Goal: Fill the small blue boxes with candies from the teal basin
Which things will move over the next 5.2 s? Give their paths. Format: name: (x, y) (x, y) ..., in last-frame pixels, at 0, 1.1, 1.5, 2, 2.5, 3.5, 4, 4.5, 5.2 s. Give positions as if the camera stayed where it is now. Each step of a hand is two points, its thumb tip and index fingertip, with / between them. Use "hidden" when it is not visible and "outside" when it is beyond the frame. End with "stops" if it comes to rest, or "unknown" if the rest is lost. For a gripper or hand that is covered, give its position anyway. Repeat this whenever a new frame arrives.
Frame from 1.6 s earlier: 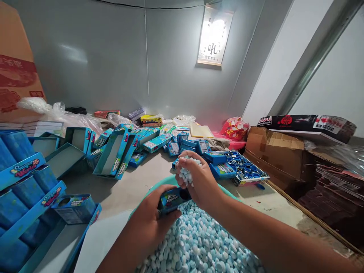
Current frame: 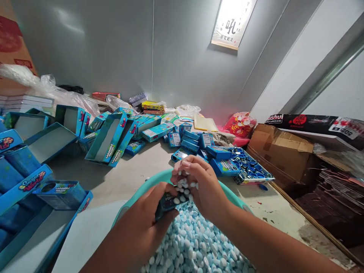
small blue candy box: (169, 203) (172, 194) (168, 193) (161, 191) (161, 192) (154, 192) (163, 187) (180, 202) (178, 203)
handful of blue and white candies: hidden hidden hidden hidden hidden hidden (167, 236) (205, 168) (192, 173)
left hand: (173, 208)/(175, 198) (172, 199)/(180, 195) (168, 194)/(166, 181) (165, 193)/(160, 180) (166, 190)/(156, 179) (160, 181)/(145, 174) (162, 188)/(145, 193) (177, 207)/(162, 205) (178, 206)/(167, 206)
right hand: (182, 163)/(182, 171) (189, 153)/(185, 172) (188, 153)/(172, 164) (172, 180)/(169, 167) (179, 174)/(170, 176) outside/(164, 216) (165, 268)/(163, 242) (197, 151)/(199, 161) (187, 159)/(189, 165)

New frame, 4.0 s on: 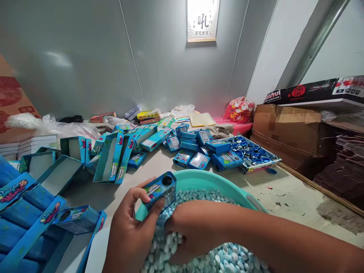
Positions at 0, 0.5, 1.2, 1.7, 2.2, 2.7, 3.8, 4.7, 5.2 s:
small blue candy box: (160, 195) (179, 206) (179, 207) (178, 212) (173, 206) (174, 204) (158, 192) (181, 207) (181, 208)
handful of blue and white candies: (174, 240) (192, 170) (183, 176) (184, 186) (182, 187) hidden hidden hidden hidden
handful of blue and white candies: hidden hidden hidden hidden hidden hidden hidden (193, 174) (188, 184)
left hand: (160, 196)/(145, 204) (177, 211)/(163, 212) (178, 210)/(169, 211) (175, 210)/(182, 201) (172, 203)/(170, 190) (169, 203)/(177, 192) (158, 193)/(148, 195) (178, 212)/(165, 215) (181, 210)/(169, 216)
right hand: (174, 271)/(172, 247) (181, 156)/(187, 164) (175, 164)/(180, 169) (174, 166)/(179, 179) (175, 162)/(182, 178) (173, 160)/(170, 169) (178, 270)/(176, 229) (182, 160)/(184, 169) (175, 166)/(178, 174)

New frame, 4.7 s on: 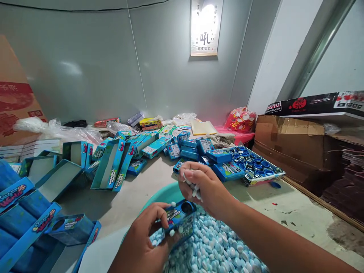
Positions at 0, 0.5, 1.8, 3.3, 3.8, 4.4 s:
small blue candy box: (179, 221) (179, 222) (179, 223) (172, 217) (141, 199) (91, 256)
handful of blue and white candies: (193, 187) (188, 196) hidden hidden hidden hidden
left hand: (176, 227)/(163, 230) (179, 225)/(167, 231) (177, 226)/(167, 232) (169, 222)/(161, 227) (144, 209)/(122, 211) (96, 252)/outside
right hand: (182, 172)/(184, 181) (175, 176)/(178, 185) (177, 169)/(174, 203) (178, 177)/(162, 186) (170, 184)/(164, 184) (175, 248)/(169, 243)

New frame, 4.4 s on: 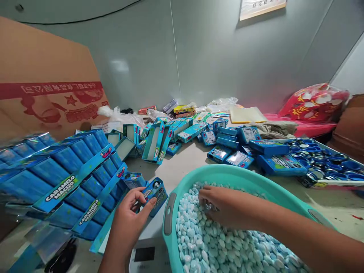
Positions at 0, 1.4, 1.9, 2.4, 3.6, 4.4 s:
small blue candy box: (152, 196) (154, 193) (185, 181) (158, 182) (151, 197) (150, 196)
left hand: (154, 195)/(142, 205) (160, 196)/(147, 175) (180, 194)/(196, 184) (161, 187)/(149, 175) (116, 190)/(117, 197) (151, 189)/(145, 181)
right hand: (212, 213)/(205, 209) (197, 187)/(196, 193) (203, 165)/(199, 180) (201, 212)/(196, 198) (209, 214)/(212, 221) (205, 201)/(197, 207)

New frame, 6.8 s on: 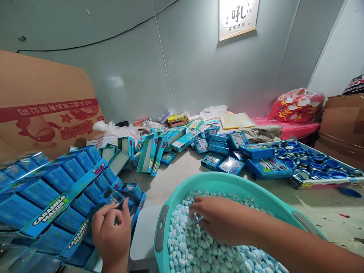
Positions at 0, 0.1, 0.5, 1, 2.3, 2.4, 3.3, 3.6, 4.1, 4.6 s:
small blue candy box: (113, 199) (111, 200) (122, 201) stops
small blue candy box: (212, 161) (212, 161) (212, 161) (212, 161) (206, 150) (200, 167) (188, 191) (200, 179) (210, 198) (214, 197)
handful of blue and white candies: hidden hidden hidden hidden hidden hidden hidden (212, 227) (234, 183) (218, 176)
left hand: (127, 202)/(122, 221) (127, 201)/(122, 221) (133, 200)/(129, 211) (144, 207)/(139, 214) unknown
right hand: (203, 220)/(190, 221) (203, 221)/(191, 222) (204, 222)/(192, 223) (197, 201)/(194, 205) (213, 150)/(204, 144) (212, 164)/(199, 152) (210, 261)/(199, 210) (212, 246)/(200, 221) (210, 187)/(214, 182) (203, 168)/(210, 167)

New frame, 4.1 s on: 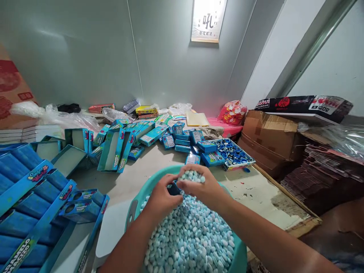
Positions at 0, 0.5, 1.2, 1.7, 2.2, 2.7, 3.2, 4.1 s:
handful of blue and white candies: (192, 177) (182, 172) (181, 177) (181, 179) (181, 178) (181, 178) (183, 177) hidden
left hand: (180, 196)/(183, 181) (186, 195)/(187, 183) (185, 195)/(185, 188) (184, 196)/(179, 196) (183, 191)/(181, 194) (185, 203)/(187, 191) (181, 197)/(184, 183) (180, 202)/(184, 181)
right hand: (176, 183)/(179, 178) (171, 167)/(177, 166) (174, 166)/(181, 168) (179, 164)/(182, 168) (182, 161)/(183, 170) (184, 162)/(181, 171) (198, 158)/(183, 176) (184, 184)/(181, 191)

